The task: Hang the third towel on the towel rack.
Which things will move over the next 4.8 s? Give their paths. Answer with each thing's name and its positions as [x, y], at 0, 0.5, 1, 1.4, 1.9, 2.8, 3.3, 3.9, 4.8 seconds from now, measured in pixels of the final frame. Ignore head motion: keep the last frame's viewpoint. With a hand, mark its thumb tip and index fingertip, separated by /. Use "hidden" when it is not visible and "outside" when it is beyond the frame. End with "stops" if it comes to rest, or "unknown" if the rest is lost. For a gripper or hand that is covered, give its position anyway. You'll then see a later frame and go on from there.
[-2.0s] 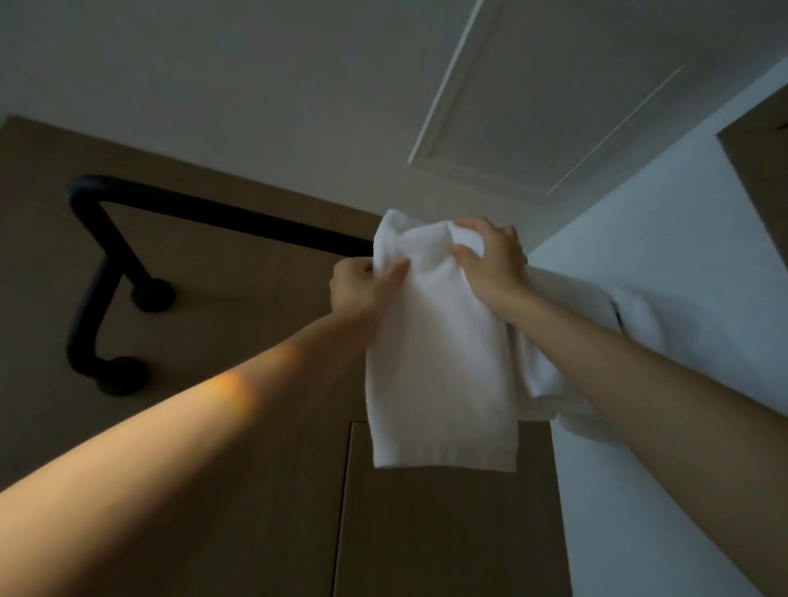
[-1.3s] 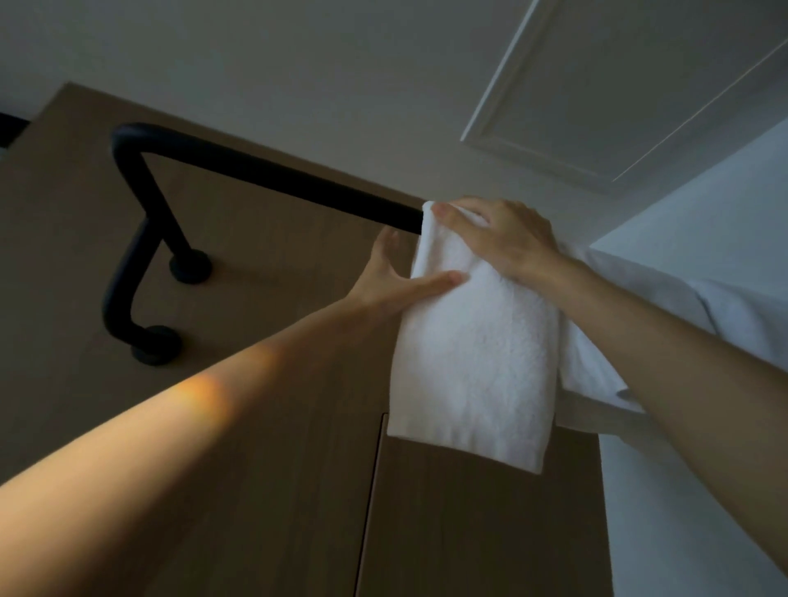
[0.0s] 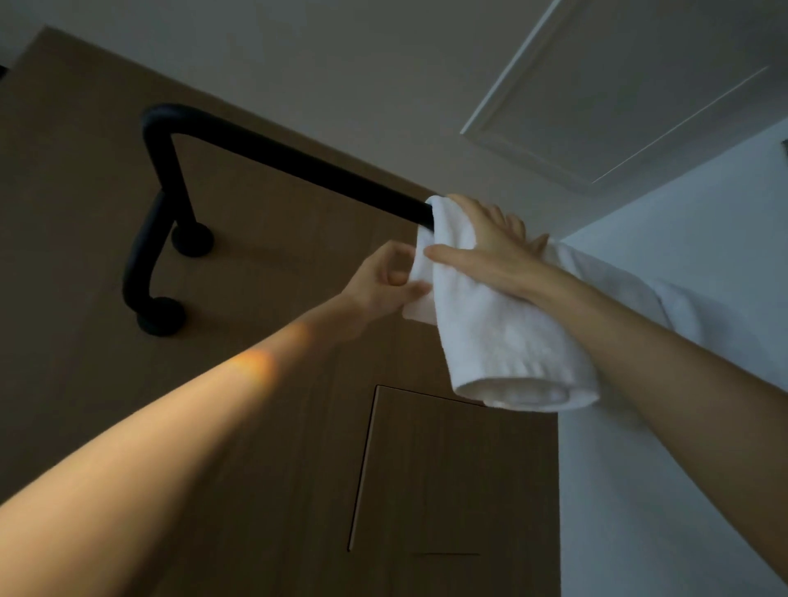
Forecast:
white towel: [492, 308] [479, 280] [492, 277] [516, 289] [513, 289] [550, 388] hidden hidden hidden
left hand: [424, 287]/[419, 262] [425, 313]/[418, 288] [476, 279]/[467, 296] [481, 327]/[478, 306] [453, 323]/[429, 293] outside unknown
right hand: [426, 243]/[450, 190] [429, 262]/[451, 202] [463, 248]/[464, 204] [488, 259]/[499, 213] [523, 290]/[517, 247] outside unknown

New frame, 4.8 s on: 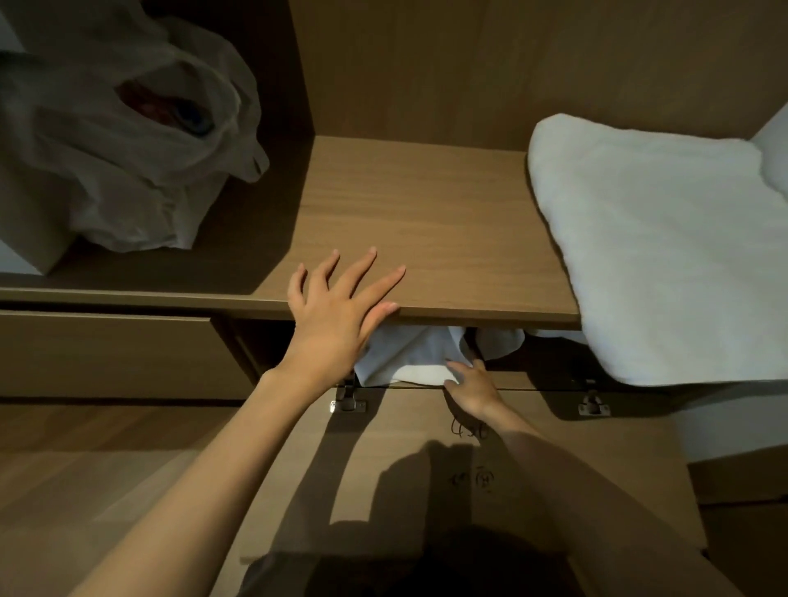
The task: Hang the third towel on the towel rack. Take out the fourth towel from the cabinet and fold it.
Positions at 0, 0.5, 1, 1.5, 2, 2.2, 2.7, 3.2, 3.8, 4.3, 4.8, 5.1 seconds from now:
white towel: [412, 354] [425, 372] [497, 442] [534, 392] hidden hidden hidden hidden hidden hidden hidden hidden
left hand: [392, 301]/[399, 269] [393, 299]/[399, 266] [449, 353]/[458, 280] [508, 305]/[514, 280] unknown
right hand: [446, 379]/[446, 358] [462, 387]/[487, 369] [542, 358]/[516, 345] [602, 257]/[609, 260] unknown

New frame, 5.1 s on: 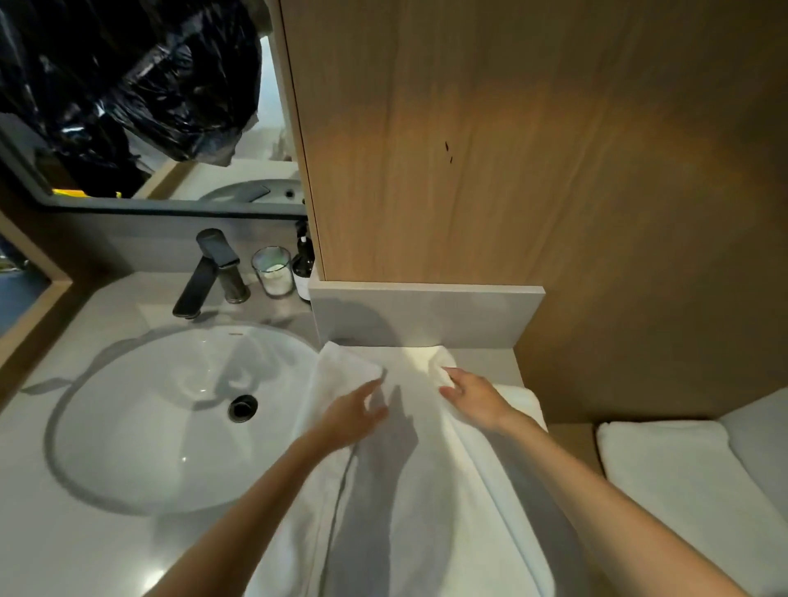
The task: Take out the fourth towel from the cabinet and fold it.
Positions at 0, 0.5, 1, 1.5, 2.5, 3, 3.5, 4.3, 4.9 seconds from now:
white towel: [404, 478] [415, 490] [396, 511] [399, 507] [384, 514] [421, 501] [398, 498] [403, 465] [417, 477]
left hand: [387, 404]/[381, 377] [409, 458]/[409, 415] [338, 444]/[337, 407] [345, 524]/[351, 445] [340, 456]/[357, 415] [319, 503]/[350, 457] [366, 475]/[367, 454] [400, 427]/[398, 408] [402, 433]/[403, 410]
right hand: [442, 387]/[438, 380] [488, 462]/[497, 426] [420, 463]/[427, 432] [483, 407]/[487, 394] [467, 504]/[491, 456] [603, 391]/[608, 393] [461, 441]/[461, 411] [449, 401]/[450, 371] [504, 389]/[515, 370]

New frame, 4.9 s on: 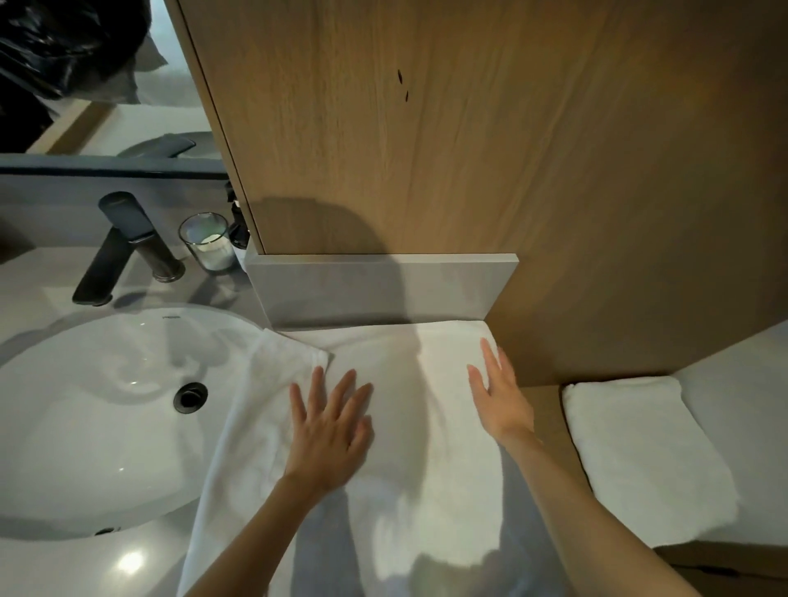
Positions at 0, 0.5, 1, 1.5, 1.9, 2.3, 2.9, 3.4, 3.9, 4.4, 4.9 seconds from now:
white towel: [382, 465] [366, 487] [367, 494] [358, 515] [375, 503] [361, 501] [363, 495] [379, 492] [379, 484] [379, 472] [393, 465]
left hand: [364, 421]/[366, 393] [306, 466]/[288, 435] [249, 444]/[234, 460] [271, 420]/[263, 435] [344, 397]/[339, 413] [371, 399]/[366, 413] [447, 401]/[448, 394] [450, 434]/[445, 403] [446, 438]/[464, 450] [404, 360]/[414, 346] [413, 355]/[402, 344]
right hand: [474, 366]/[485, 344] [415, 455]/[411, 410] [390, 498]/[393, 443] [320, 478]/[314, 441] [413, 486]/[429, 411] [358, 472]/[373, 421] [428, 465]/[437, 410] [498, 435]/[488, 412] [443, 366]/[463, 357] [438, 384]/[450, 370] [465, 368]/[469, 368]

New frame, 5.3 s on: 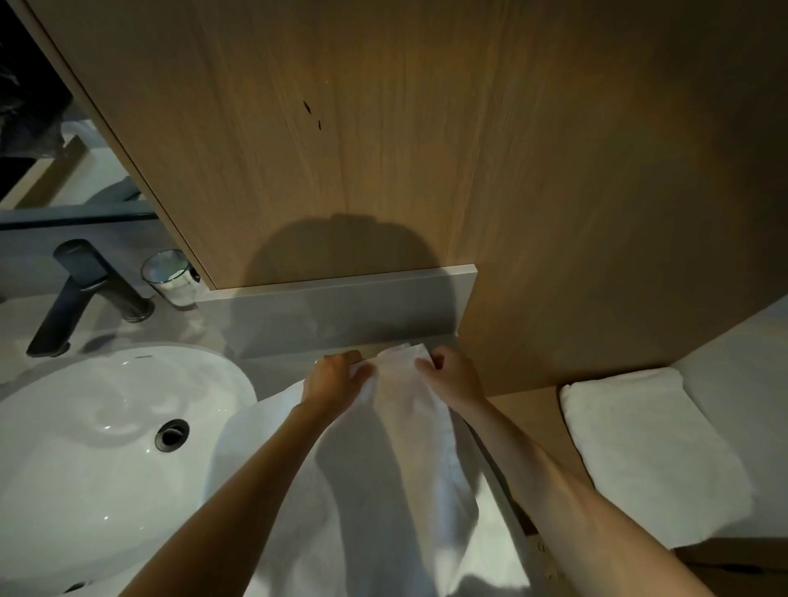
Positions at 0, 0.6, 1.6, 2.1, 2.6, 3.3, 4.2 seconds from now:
white towel: [363, 486] [358, 486] [359, 539] outside outside outside outside
left hand: [369, 360]/[364, 370] [363, 362]/[356, 370] [365, 413]/[361, 415] [313, 521]/[313, 498] outside outside outside
right hand: [418, 361]/[425, 373] [402, 359]/[399, 352] [417, 406]/[427, 386] [488, 485]/[498, 484] outside outside outside

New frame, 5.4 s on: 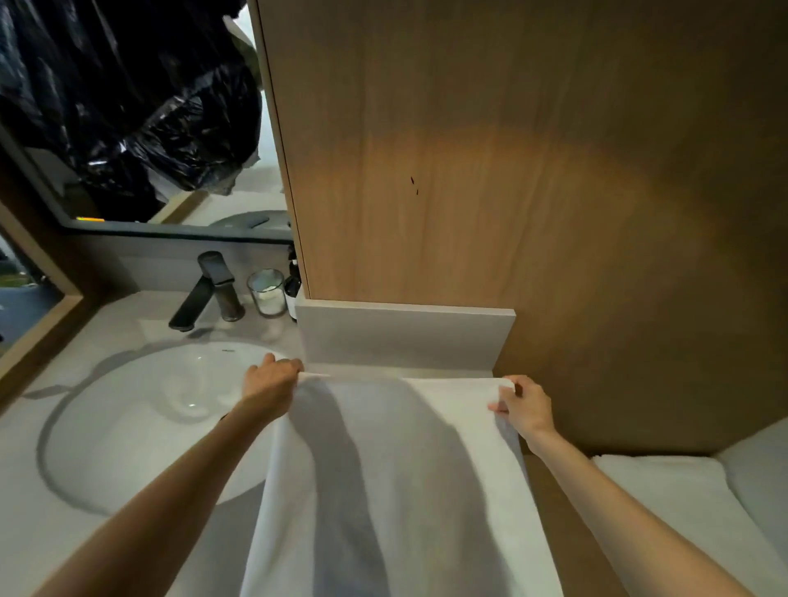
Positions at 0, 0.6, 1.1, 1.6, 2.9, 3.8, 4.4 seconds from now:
white towel: [400, 492] [395, 481] [405, 487] [405, 487] [405, 487] [401, 490] [395, 531]
left hand: [288, 371]/[299, 365] [304, 370]/[313, 355] [375, 405]/[371, 376] [363, 422]/[362, 400] [333, 508]/[336, 465] outside/[350, 549] [365, 596]/[368, 547]
right hand: [504, 386]/[500, 384] [487, 381]/[495, 364] [420, 407]/[418, 384] [423, 416]/[421, 396] [452, 518]/[452, 475] outside outside/[397, 544]

